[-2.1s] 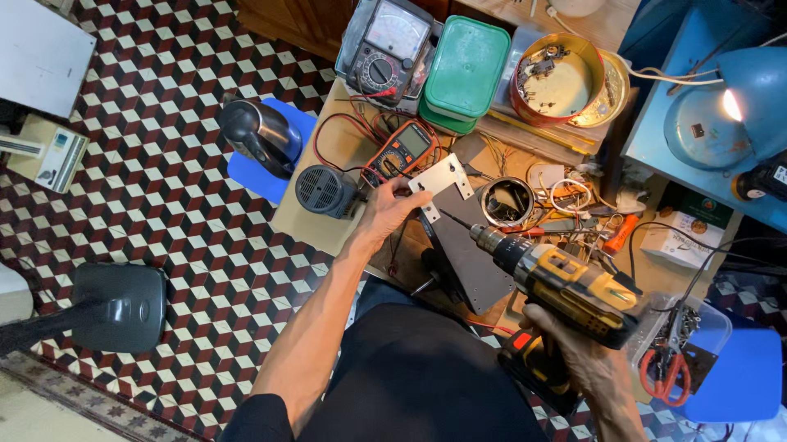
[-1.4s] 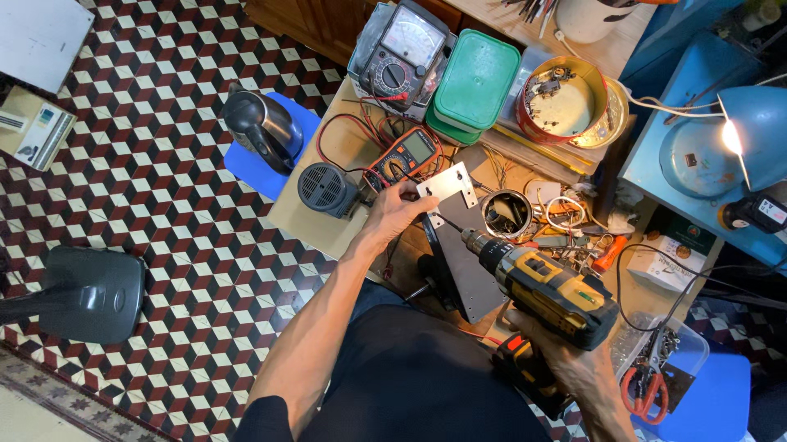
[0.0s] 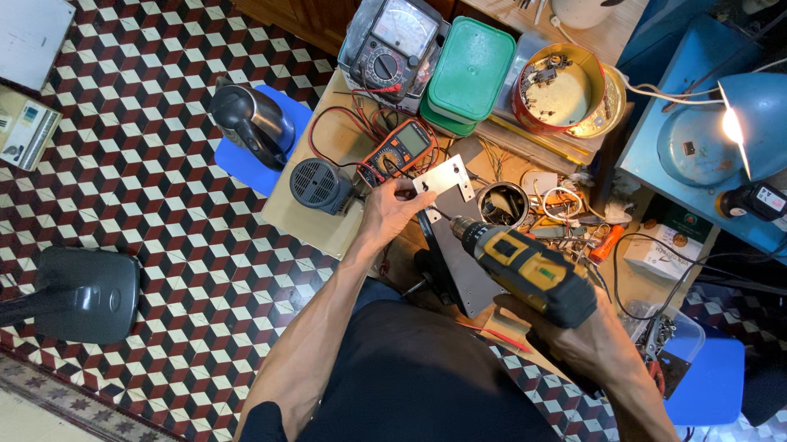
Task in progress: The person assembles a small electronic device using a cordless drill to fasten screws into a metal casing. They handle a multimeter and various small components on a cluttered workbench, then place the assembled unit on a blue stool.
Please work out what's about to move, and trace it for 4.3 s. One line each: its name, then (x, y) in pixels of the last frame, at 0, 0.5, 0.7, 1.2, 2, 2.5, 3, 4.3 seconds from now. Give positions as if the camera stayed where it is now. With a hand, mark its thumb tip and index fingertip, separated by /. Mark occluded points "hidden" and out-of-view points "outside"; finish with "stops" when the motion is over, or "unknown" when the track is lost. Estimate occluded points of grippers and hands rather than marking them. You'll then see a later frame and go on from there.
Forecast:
yellow and black cordless drill: (531, 273) (533, 245) (524, 242) (522, 251) (584, 272) (624, 261) (563, 273) (556, 276)
left hand: (431, 196)/(417, 188) (423, 196)/(417, 190) (421, 194)/(414, 186) (421, 197)/(410, 190) (431, 200)/(395, 173) (596, 53)/(603, 38) (592, 75)/(589, 68) (565, 49)/(557, 56)
right hand: (531, 313)/(507, 291) (502, 290)/(498, 275) (503, 284)/(490, 253) (536, 303)/(478, 268) (541, 292)/(546, 284) (594, 278)/(593, 262) (533, 285)/(542, 273) (529, 287)/(537, 268)

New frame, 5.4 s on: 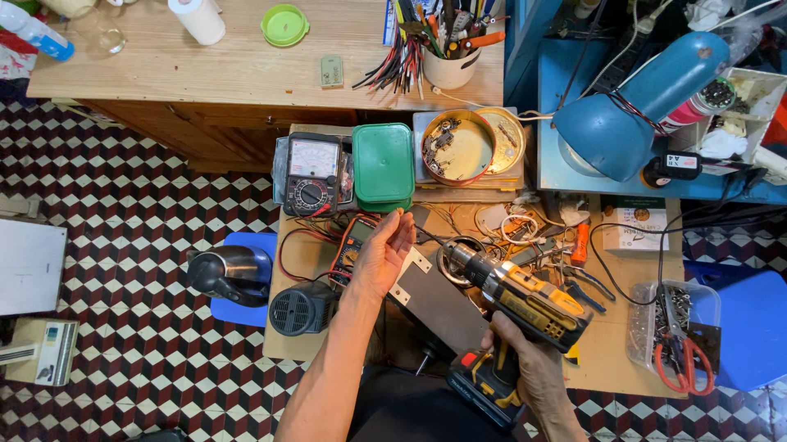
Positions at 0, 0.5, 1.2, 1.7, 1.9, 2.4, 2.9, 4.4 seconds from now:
yellow and black cordless drill: (526, 304) (501, 294) (501, 304) (546, 329) (548, 339) (540, 365) (537, 371) (518, 360)
dark metal casing with silver bracket: (440, 304) (440, 304) (440, 304) (443, 305) (441, 309) (427, 329) stops
small screw: (412, 222) (399, 213) (396, 219) hidden hidden hidden hidden hidden
left hand: (393, 216)/(399, 214) (389, 217)/(396, 214) (386, 223)/(396, 225) (393, 271)/(393, 251) (394, 282)/(390, 268) (371, 323)/(374, 297) (393, 303)/(387, 285) (390, 301)/(393, 290)
right hand: (498, 318)/(497, 307) (474, 305)/(472, 288) (471, 320)/(472, 306) (514, 343)/(510, 329) (519, 357)/(516, 345) (516, 392)/(516, 383) (509, 394)/(509, 390) (494, 390)/(498, 376)

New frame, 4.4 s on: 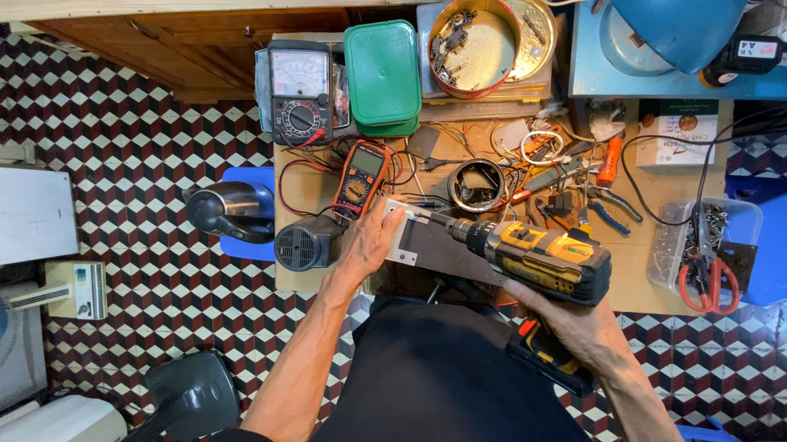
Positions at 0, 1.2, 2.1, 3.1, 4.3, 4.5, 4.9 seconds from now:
yellow and black cordless drill: (541, 260) (531, 222) (662, 282) (625, 206) stops
dark metal casing with silver bracket: (440, 248) (440, 247) (471, 263) (516, 243) (430, 117) (434, 120) (442, 129)
left hand: (399, 209)/(401, 199) (392, 208)/(396, 199) (413, 235)/(404, 197) (453, 221)/(439, 210) (393, 118)/(380, 113) (396, 119)/(383, 115) (402, 127)/(389, 121)
right hand: (513, 292)/(516, 279) (548, 252)/(487, 247) (649, 297)/(658, 281) (616, 240)/(620, 229) outside outside outside

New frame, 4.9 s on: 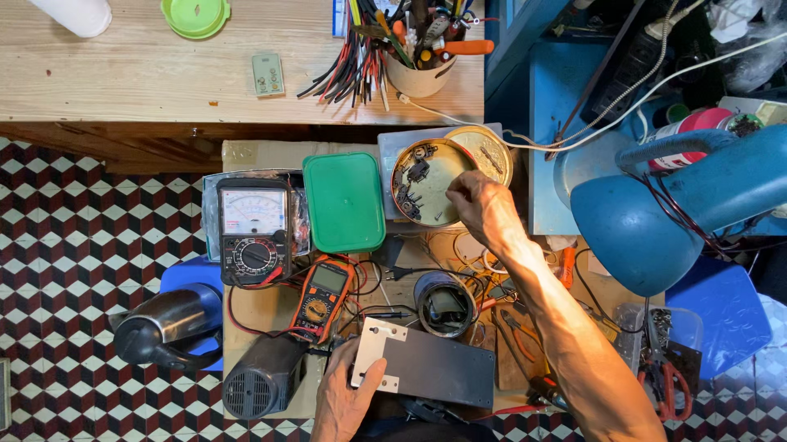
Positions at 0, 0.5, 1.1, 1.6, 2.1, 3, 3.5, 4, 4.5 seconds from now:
left hand: (380, 362)/(363, 338) (380, 360)/(362, 336) (379, 358)/(361, 336) (381, 362)/(355, 335) (383, 363)/(356, 338) (385, 363)/(358, 336) (392, 336)/(356, 291) (412, 293)/(403, 269) (483, 300)/(486, 294)
right hand: (452, 194)/(453, 192) (433, 192)/(433, 184) (428, 190)/(434, 191) (421, 205)/(417, 198) (424, 203)/(422, 196) (424, 202)/(433, 199) (420, 203)/(421, 196) (456, 212)/(461, 219) (498, 304)/(490, 295)

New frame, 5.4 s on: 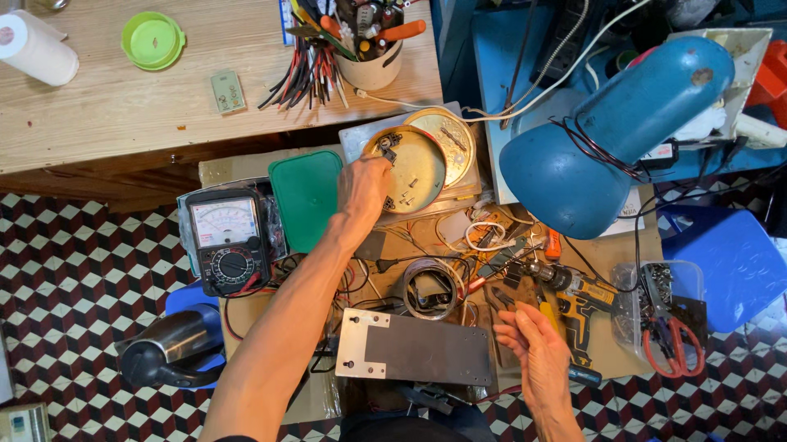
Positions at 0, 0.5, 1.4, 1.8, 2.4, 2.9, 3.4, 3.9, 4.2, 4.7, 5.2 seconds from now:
yellow and black cordless drill: (579, 297) (579, 297) (620, 310) (656, 313) outside outside outside (769, 407) (757, 403) (750, 397) (730, 388)
small screw: hidden hidden hidden hidden hidden (592, 412) (601, 415) (577, 379) (577, 377) (583, 377) (571, 373)
left hand: (384, 172)/(386, 169) (387, 177)/(391, 172) (608, 362)/(615, 354) (592, 371)/(591, 361) (574, 388)/(580, 386) (583, 410)/(589, 405) (591, 414)/(595, 406) (596, 400)/(577, 373) (599, 399)/(578, 371) (611, 399)/(580, 372) (604, 396)/(568, 368)
right hand: (525, 316)/(519, 306) (544, 336)/(537, 325) (612, 338)/(624, 336) (640, 349)/(640, 347) outside outside outside outside outside outside outside/(737, 431)

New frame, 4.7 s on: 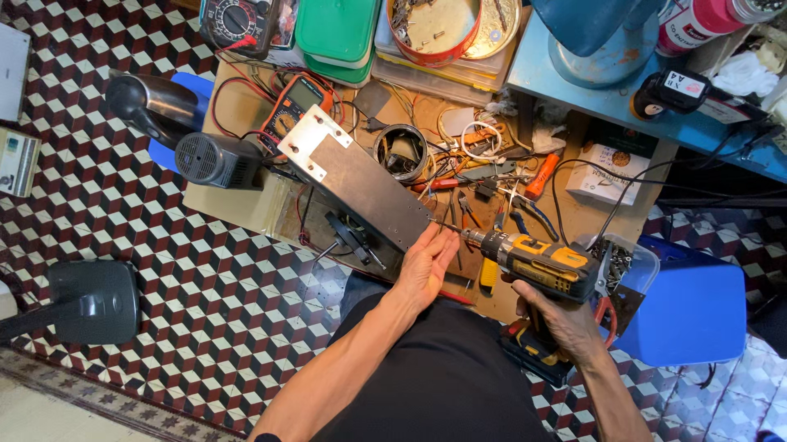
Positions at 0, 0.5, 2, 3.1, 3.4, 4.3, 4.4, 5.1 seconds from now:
yellow and black cordless drill: (544, 268) (532, 255) (522, 221) (520, 209) (515, 203) (506, 222) stops
dark metal casing with silver bracket: (358, 180) (358, 180) (347, 188) (343, 183) (343, 179) (337, 176) stops
left hand: (441, 236)/(437, 224) (436, 229)/(429, 214) (404, 245)/(401, 256) (402, 244)/(384, 273) (403, 239)/(393, 268) (400, 236)/(401, 250) stops
right hand: (517, 286)/(514, 283) (509, 276)/(509, 269) (493, 240)/(500, 240) (488, 228)/(499, 241) (483, 227)/(493, 220) (472, 245)/(483, 235) (476, 246)/(486, 237) (475, 244)/(486, 241)

